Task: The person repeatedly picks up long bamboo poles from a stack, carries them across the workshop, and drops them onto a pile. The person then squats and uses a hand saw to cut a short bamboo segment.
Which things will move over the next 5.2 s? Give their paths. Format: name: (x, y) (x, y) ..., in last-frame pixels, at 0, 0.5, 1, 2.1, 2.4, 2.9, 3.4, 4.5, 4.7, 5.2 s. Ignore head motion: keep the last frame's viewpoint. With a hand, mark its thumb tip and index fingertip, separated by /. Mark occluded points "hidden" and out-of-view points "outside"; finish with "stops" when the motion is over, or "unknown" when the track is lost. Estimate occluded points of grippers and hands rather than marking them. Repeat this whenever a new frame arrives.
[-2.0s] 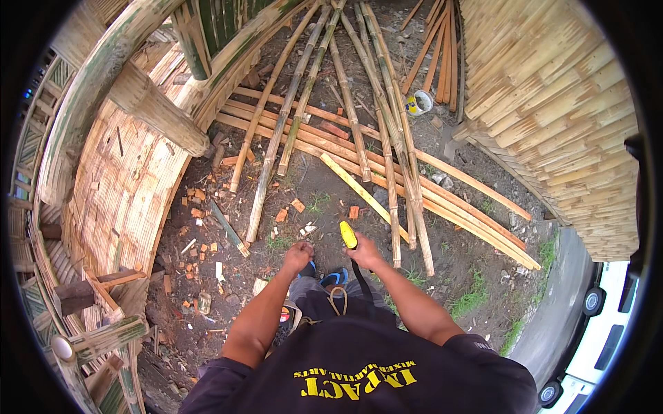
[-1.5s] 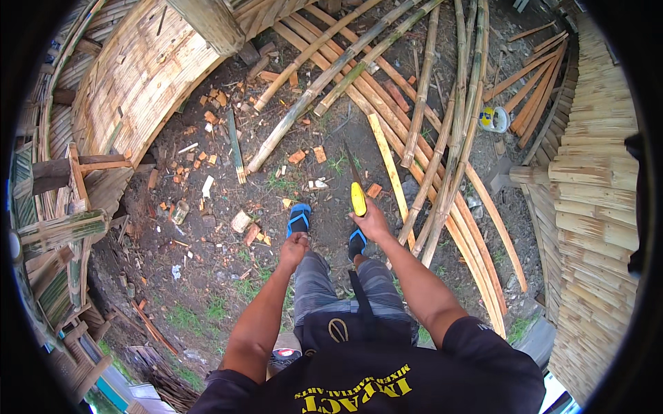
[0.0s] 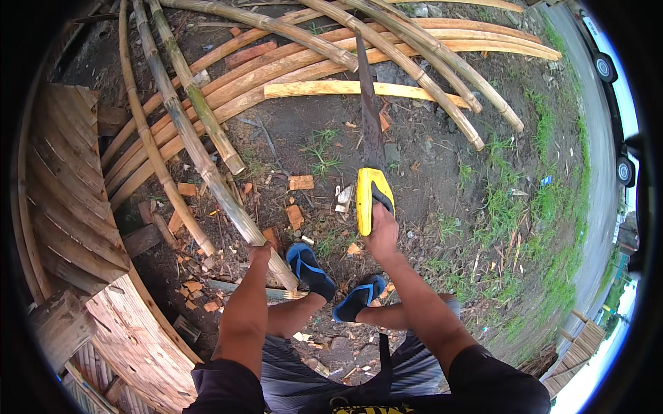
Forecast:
hand saw with yellow handle: (372, 140) (356, 127) (484, 190) (454, 257) (454, 257) (454, 257) (454, 257) (454, 257) (455, 255) (453, 267)
thick pale bamboo pole: (197, 150) (250, 142) (330, 154) (450, 177) (400, 166) (424, 175) (423, 200) (391, 223) (394, 222) (377, 219)
short yellowish wooden plank: (368, 89) (368, 89) (368, 89) (368, 89) (390, 85) (404, 96) (414, 171) (434, 206) stops
left hand: (269, 240)/(251, 244) (313, 195)/(293, 198) (356, 189)/(351, 190) (357, 101)/(364, 79) (345, 83)/(353, 73) (351, 101)/(359, 87) (396, 193)/(391, 180) (385, 233)/(408, 228) (389, 238)/(412, 230) (385, 234)/(401, 225)
right hand: (362, 221)/(370, 212) (346, 197)/(358, 192) (452, 220)/(461, 221) (397, 248)/(392, 264) (378, 222)/(373, 232) (370, 245)/(372, 251) (393, 228)/(393, 239) (388, 272)/(395, 275) (418, 279)/(430, 273) (419, 293)/(428, 287)

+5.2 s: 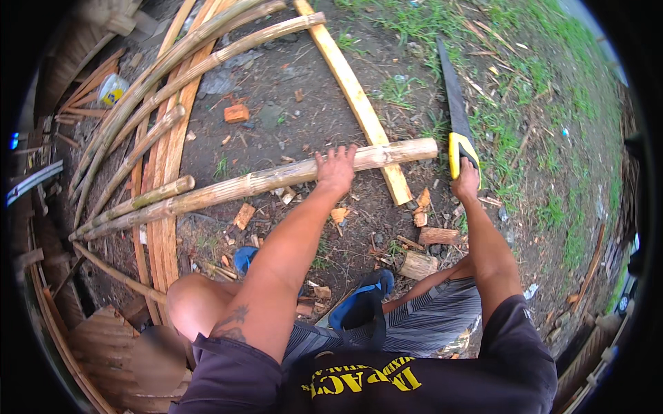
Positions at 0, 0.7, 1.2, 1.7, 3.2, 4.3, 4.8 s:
hand saw with yellow handle: (458, 116) (400, 151) (381, 195) (385, 192) (386, 178) (377, 207) (383, 199)
thick pale bamboo pole: (254, 184) (311, 161) (307, 160) (311, 155) stops
left hand: (347, 171)/(350, 147) (360, 169)/(386, 141) (358, 169)/(383, 146) (358, 169)/(385, 145) (364, 164)/(369, 137) stops
right hand: (460, 176)/(461, 161) (372, 207)/(378, 213) (344, 260)/(352, 260) (348, 257)/(359, 249) (345, 257)/(357, 245) (336, 273)/(350, 258) (344, 266)/(355, 251)

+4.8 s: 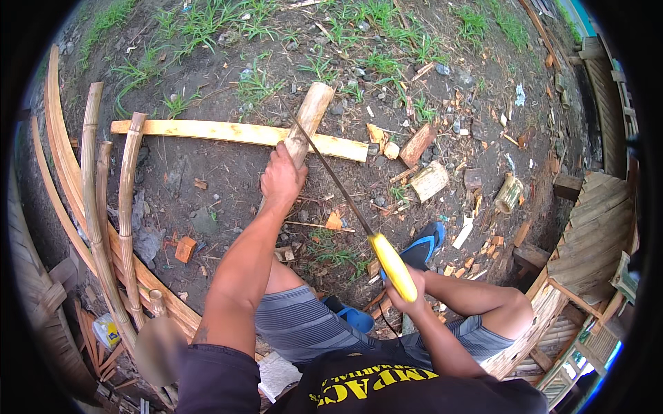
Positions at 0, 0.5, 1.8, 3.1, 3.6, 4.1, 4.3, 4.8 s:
hand saw with yellow handle: (352, 205) (304, 131) (337, 185) (364, 227) (333, 183) (304, 134) (344, 209) (354, 219)
right hand: (384, 270)/(378, 253) (346, 214)/(348, 206) (366, 245)/(365, 237) (393, 285)/(391, 276) (358, 242)/(358, 234) (333, 202)/(337, 196) (373, 270)/(371, 256) (378, 280)/(378, 269)

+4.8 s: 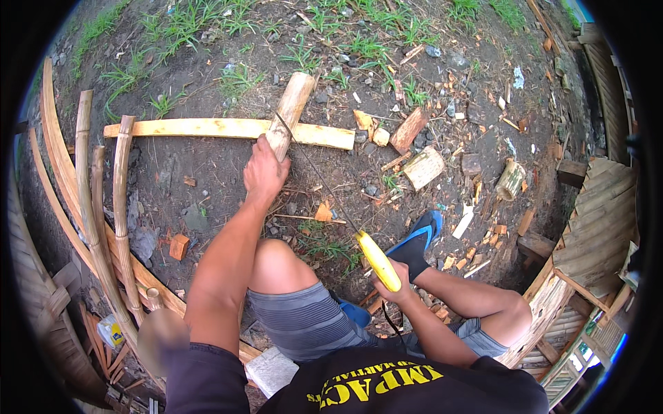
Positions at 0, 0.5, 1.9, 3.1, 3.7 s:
hand saw with yellow handle: (342, 210) (351, 167) (186, 274) (305, 129) (245, 162)
thick pale bamboo pole: (250, 209) (257, 231) (275, 297) stops
greenish bamboo pole: hidden hidden (212, 372) (235, 273) (230, 299)
left hand: (285, 162)/(262, 137) (283, 158)/(258, 136) (231, 315)/(214, 304) (265, 211)/(241, 199) (263, 173)/(235, 162)
right hand: (369, 273)/(368, 262) (379, 246)/(383, 234) (257, 291)/(257, 281) (347, 193)/(353, 187) (301, 214)/(304, 207)

